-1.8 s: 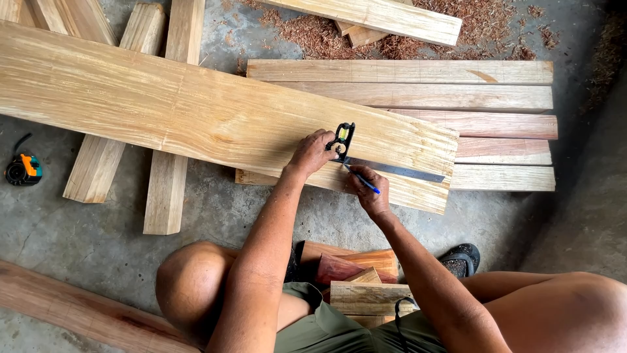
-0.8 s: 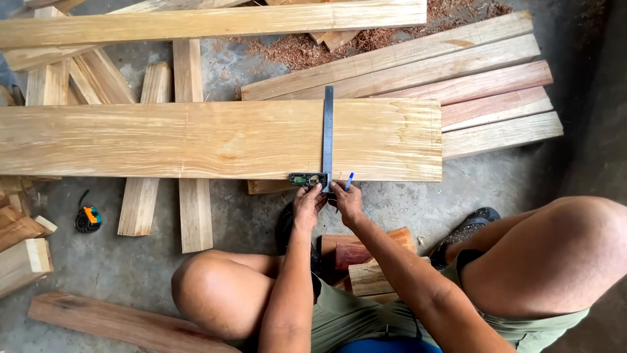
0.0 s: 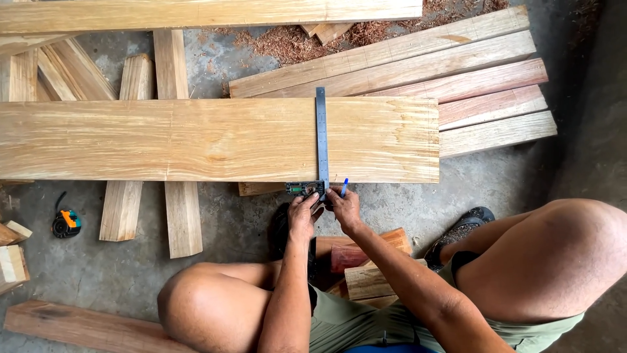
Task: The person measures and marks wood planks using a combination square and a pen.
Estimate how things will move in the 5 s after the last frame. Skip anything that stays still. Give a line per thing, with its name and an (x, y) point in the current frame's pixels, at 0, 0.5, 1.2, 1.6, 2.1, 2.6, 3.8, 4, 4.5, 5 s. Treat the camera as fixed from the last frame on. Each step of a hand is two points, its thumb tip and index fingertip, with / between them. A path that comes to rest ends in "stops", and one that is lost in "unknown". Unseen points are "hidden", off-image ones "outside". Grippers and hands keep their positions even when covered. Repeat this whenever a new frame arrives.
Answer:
combination square: (323, 165) (321, 170) (326, 169) (325, 170) (327, 171) (326, 171) (324, 166) (328, 168) (330, 179) (323, 184)
blue pen: (344, 189) (343, 194) (346, 195) (346, 195) (359, 144) (347, 114) (339, 204) (350, 208) (354, 164) (330, 181)
left hand: (316, 195)/(312, 190) (313, 193)/(312, 192) (316, 191)/(315, 189) (317, 192)/(314, 190) (316, 194)/(313, 193) (316, 194)/(313, 193) (315, 188)/(311, 187) (316, 188)/(312, 187) (308, 202)/(306, 193) (304, 190)/(304, 186)
right hand: (328, 188)/(325, 189) (327, 194)/(323, 195) (331, 194)/(327, 191) (330, 195)/(327, 192) (348, 130)/(346, 143) (338, 111)/(337, 104) (334, 202)/(329, 198) (339, 207)/(343, 212) (332, 169)/(329, 166) (323, 187)/(327, 187)

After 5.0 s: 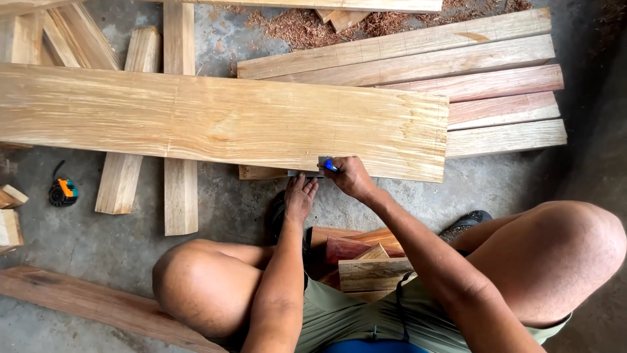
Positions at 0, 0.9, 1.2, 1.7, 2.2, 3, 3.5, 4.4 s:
blue pen: (330, 166) (336, 166) (335, 167) (334, 167) (333, 169) (342, 213) (339, 218) (329, 188)
right hand: (323, 171)/(327, 172) (329, 169)/(329, 162) (332, 169)/(328, 163) (329, 168)/(327, 160) (327, 169)/(328, 162) (324, 219)/(336, 217) (325, 219)/(328, 212) (326, 206)/(324, 196)

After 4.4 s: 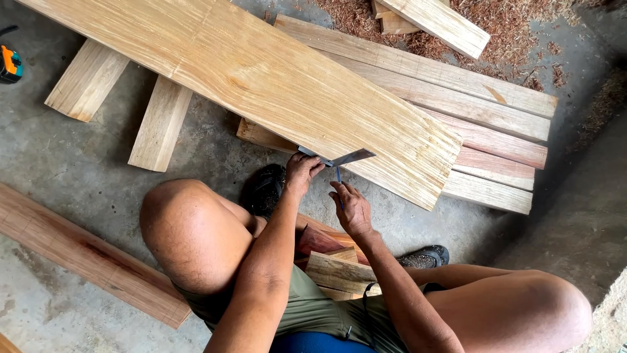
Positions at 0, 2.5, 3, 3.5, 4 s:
combination square: (336, 162) hidden hidden (367, 21) (319, 4)
blue pen: (339, 176) hidden hidden hidden (370, 49)
left hand: (317, 158)/(314, 152) (350, 106)/(331, 87) unknown

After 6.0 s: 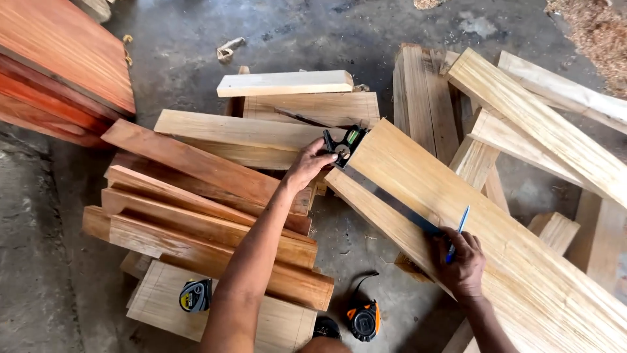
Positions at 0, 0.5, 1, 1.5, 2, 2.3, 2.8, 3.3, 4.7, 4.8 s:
combination square: (364, 182) (368, 184) (368, 187) (370, 186) (370, 189) (338, 185) (337, 184) (331, 178) (325, 188) (324, 188)
blue pen: (458, 233) (457, 245) (453, 246) (455, 245) (454, 249) (436, 238) (448, 274) (427, 257) (414, 255) (413, 255)
left hand: (336, 157)/(335, 138) (343, 160)/(346, 141) (342, 160)/(344, 139) (343, 160)/(345, 139) (343, 164)/(346, 144) (310, 163)/(311, 145) (304, 162)/(307, 144) (298, 157)/(302, 142) (289, 166)/(292, 148) (289, 166)/(291, 148)
right hand: (439, 240)/(442, 230) (440, 247)/(443, 237) (439, 246)/(440, 238) (440, 245)/(442, 238) (438, 249)/(439, 242) (464, 250)/(456, 239) (492, 263)/(472, 257) (453, 247)/(423, 247) (400, 244)/(401, 241) (400, 243)/(401, 242)

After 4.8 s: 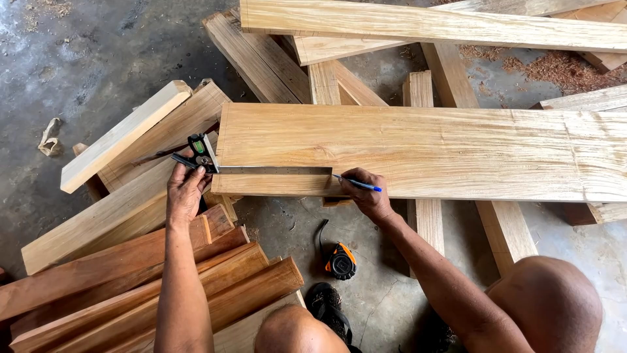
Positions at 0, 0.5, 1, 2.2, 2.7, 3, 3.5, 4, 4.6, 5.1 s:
combination square: (250, 171) (250, 173) (291, 165) (321, 204) (319, 200) (317, 197) (315, 193) (302, 197) stops
blue pen: (359, 183) (358, 184) (333, 213) (334, 231) (331, 234) (329, 236) (327, 239) (319, 237) (318, 245) (320, 246)
left hand: (201, 170)/(192, 151) (200, 172)/(191, 153) (264, 196)/(263, 188) (266, 224)/(258, 209) unknown
right hand: (341, 180)/(342, 178) (339, 181)/(341, 180) (310, 213)/(316, 186) (319, 225)/(315, 231) unknown

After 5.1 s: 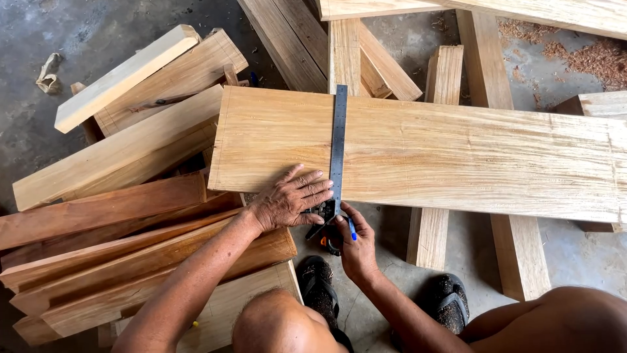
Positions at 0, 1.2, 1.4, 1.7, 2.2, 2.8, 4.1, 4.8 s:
combination square: (336, 175) (332, 172) (333, 169) (334, 170) (335, 169) (333, 169) (334, 191) (334, 188)
blue pen: (352, 228) (386, 189) (383, 123) (359, 96) (367, 149) (366, 199) (358, 208) (358, 206)
left hand: (321, 224)/(330, 193) (329, 175)/(332, 146) (339, 148)/(334, 116) (338, 150)/(335, 117) (341, 147)/(337, 112) (340, 146)/(333, 111) (310, 205)/(298, 188) (308, 205)/(295, 187)
right hand: (340, 218)/(339, 204) (364, 181)/(359, 183) (372, 115)/(371, 112) (352, 92)/(352, 89) (357, 152)/(354, 149) (352, 198)/(343, 207) (340, 200)/(336, 197) (340, 200)/(335, 196)

